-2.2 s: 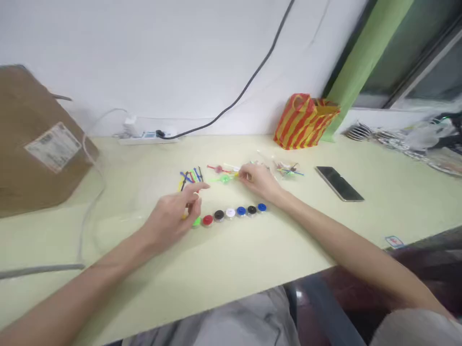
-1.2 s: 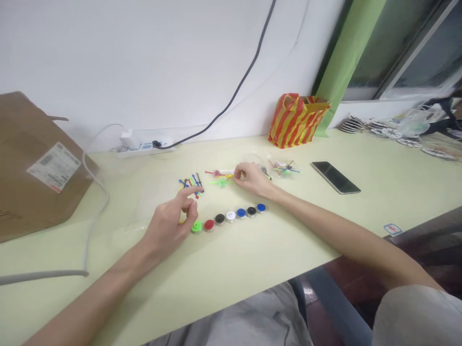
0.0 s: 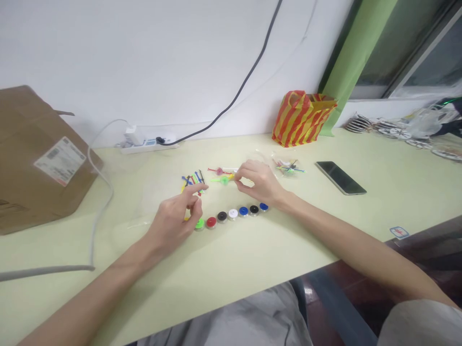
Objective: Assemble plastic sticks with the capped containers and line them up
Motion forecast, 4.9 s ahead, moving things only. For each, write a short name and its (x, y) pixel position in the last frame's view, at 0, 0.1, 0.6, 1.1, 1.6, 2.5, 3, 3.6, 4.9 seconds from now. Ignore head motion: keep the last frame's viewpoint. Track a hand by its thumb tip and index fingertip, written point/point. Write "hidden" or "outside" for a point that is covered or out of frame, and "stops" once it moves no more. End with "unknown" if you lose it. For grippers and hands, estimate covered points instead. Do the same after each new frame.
yellow capped container: (232, 177) (231, 175) (206, 184) (209, 193) (204, 199) (210, 208) (202, 206) (204, 207) (193, 193)
yellow plastic stick: (229, 177) (226, 177) (203, 186) (199, 193) (196, 207) (211, 209) (223, 200) (221, 204) (219, 185)
left hand: (199, 202)/(207, 189) (200, 203)/(208, 198) (206, 204)/(213, 199) (210, 207)/(213, 204) (209, 206)/(210, 201) (209, 212)/(212, 208) (205, 211)/(205, 209) (208, 211)/(208, 209) (194, 198)/(195, 198)
right hand: (240, 179)/(238, 185) (239, 177)/(236, 183) (216, 186)/(211, 195) (218, 199)/(209, 207) (215, 201)/(196, 196) (207, 208)/(215, 208) (218, 195)/(224, 199) (218, 202)/(222, 205) (213, 182)/(222, 187)

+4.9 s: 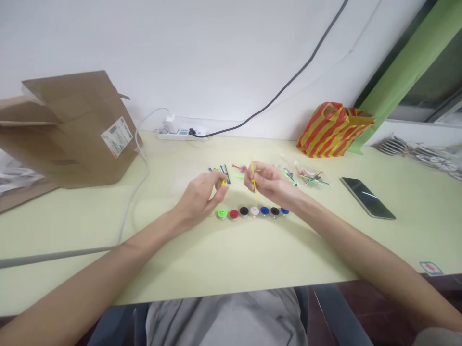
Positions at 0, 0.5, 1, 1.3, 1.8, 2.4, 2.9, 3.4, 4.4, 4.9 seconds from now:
yellow capped container: (224, 182) (216, 174) (230, 185) (269, 176) (290, 199) (287, 195) (286, 193) (287, 194) (294, 210) (294, 210)
green plastic stick: hidden hidden hidden (256, 177) (256, 177) (256, 177) (256, 177) (256, 177) (246, 174) (240, 173)
left hand: (225, 186)/(224, 186) (222, 179)/(216, 176) (237, 192)/(226, 188) (234, 193)/(238, 176) (227, 188)/(234, 170) (227, 189)/(232, 170) (227, 190)/(233, 171) (227, 190)/(233, 171) (218, 182)/(225, 166) (227, 189)/(225, 195)
right hand: (251, 174)/(253, 181) (216, 161)/(218, 168) (228, 190)/(228, 184) (269, 178)/(269, 180) (292, 200)/(293, 199) (291, 194)/(289, 196) (291, 193)/(288, 196) (290, 195)/(289, 197) (256, 175)/(250, 173) (238, 178)/(244, 176)

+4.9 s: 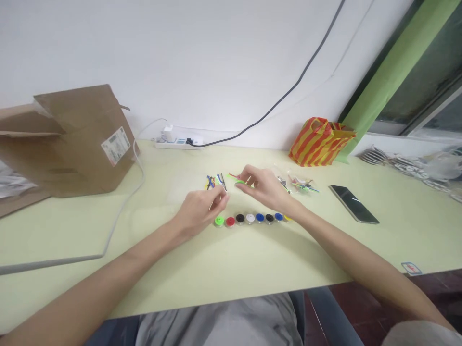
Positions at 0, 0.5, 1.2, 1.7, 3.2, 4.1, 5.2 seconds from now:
green capped container: (241, 182) (236, 202) (234, 198) (232, 201) (234, 207) (235, 203) (217, 188)
green plastic stick: (238, 182) (243, 202) (241, 197) (240, 193) (245, 205) (243, 194) hidden
left hand: (226, 198)/(223, 203) (241, 212)/(232, 204) (234, 205)/(233, 204) (235, 206)/(235, 201) (243, 211)/(236, 216) (239, 208)/(238, 203) (228, 195)/(215, 179)
right hand: (236, 187)/(242, 185) (238, 206)/(240, 208) (235, 202)/(235, 191) (235, 204)/(240, 202) (242, 206)/(245, 205) (238, 202)/(245, 203) (221, 183)/(219, 185)

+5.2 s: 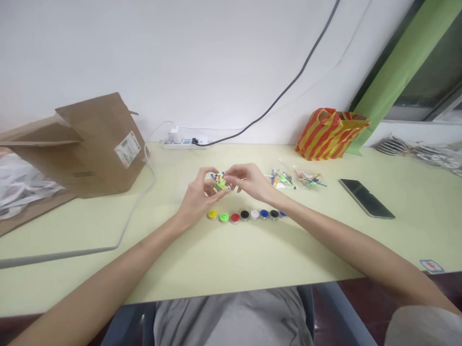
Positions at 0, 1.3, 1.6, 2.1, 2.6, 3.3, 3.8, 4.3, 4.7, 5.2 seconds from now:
green capped container: (222, 185) (303, 207) stops
white capped container: (261, 175) (261, 175) (261, 175) (253, 169) (237, 200) (232, 204) (229, 194) (311, 186) (309, 205) hidden
white plastic stick: (264, 175) (264, 175) (260, 177) (253, 183) (242, 190) (232, 180) stops
left hand: (231, 192)/(219, 177) (212, 186)/(216, 187) (215, 187)/(221, 187) (229, 191)/(231, 177) (239, 205)/(236, 209) (237, 207)/(224, 211) (238, 201)/(224, 204) (234, 197)/(236, 185) (230, 193)/(233, 185) (227, 194)/(232, 184)
right hand: (224, 180)/(223, 182) (297, 195)/(302, 200) (265, 174)/(258, 171) (253, 166)/(252, 169) (237, 200)/(244, 202) (230, 173)/(230, 176) (230, 198)/(230, 197) (312, 190)/(312, 194) (312, 202)/(314, 205) (264, 181)/(265, 186)

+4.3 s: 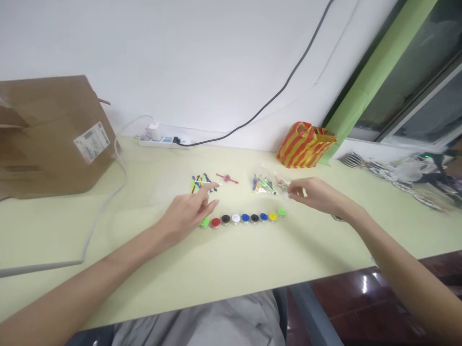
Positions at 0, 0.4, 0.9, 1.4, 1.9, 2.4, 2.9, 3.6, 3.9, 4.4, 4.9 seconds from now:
white capped container: (289, 192) (287, 210) hidden hidden hidden hidden hidden hidden hidden hidden (289, 213)
red capped container: (227, 178) (227, 178) (227, 178) (227, 178) (227, 178) (227, 178) (227, 178) (227, 178) (227, 178) (233, 170) (218, 201)
red plastic stick: (227, 178) (227, 178) (227, 178) (227, 178) (227, 178) (227, 178) (227, 178) (227, 178) (227, 178) (229, 166) (213, 198)
left hand: (216, 201)/(218, 189) (212, 198)/(215, 189) (209, 198)/(214, 188) (197, 188)/(203, 175) (182, 177)/(186, 167) (176, 185)/(177, 176) (173, 183)/(174, 175) (174, 182)/(175, 174) (174, 183)/(176, 175) (186, 174)/(191, 174) (222, 205)/(222, 204)
right hand: (290, 196)/(290, 200) (290, 208)/(291, 210) (247, 186)/(247, 191) (253, 186)/(256, 185) (254, 189)/(254, 188) (257, 186)/(257, 186) (255, 189)/(255, 189) (255, 190)/(253, 190) (248, 182)/(241, 171) (230, 172)/(233, 173) (223, 206)/(217, 201)

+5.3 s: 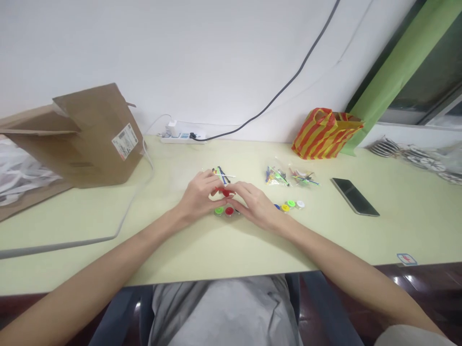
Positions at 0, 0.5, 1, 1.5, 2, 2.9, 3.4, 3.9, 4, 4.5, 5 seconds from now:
yellow capped container: (285, 208) (285, 208) (285, 208) (285, 208) (285, 208) (285, 208) (285, 208) (285, 206) (285, 208) (274, 208) (267, 208)
green capped container: (291, 204) (291, 204) (291, 204) (291, 204) (291, 204) (291, 204) (291, 204) hidden hidden hidden (274, 207)
red capped container: (226, 192) (228, 198) (222, 191) (216, 186) (224, 191) (309, 199) hidden hidden hidden hidden hidden
red plastic stick: (227, 191) (232, 184) (236, 178) (240, 173) (214, 171) stops
left hand: (230, 195)/(222, 196) (232, 200)/(229, 201) (227, 198)/(231, 199) (224, 190)/(215, 190) (230, 201)/(220, 195) (236, 222)/(238, 203) (236, 216)/(236, 204) (242, 216)/(239, 205) (243, 216)/(239, 206) (240, 214)/(235, 211) (233, 215)/(228, 207)
right hand: (229, 201)/(222, 194) (231, 201)/(225, 200) (232, 210)/(233, 212) (242, 179)/(240, 177) (228, 191)/(225, 188) (308, 200)/(311, 203) (293, 212)/(288, 190) (281, 216)/(276, 202) (278, 217)/(274, 204) (262, 215)/(265, 208) (267, 219)/(262, 203)

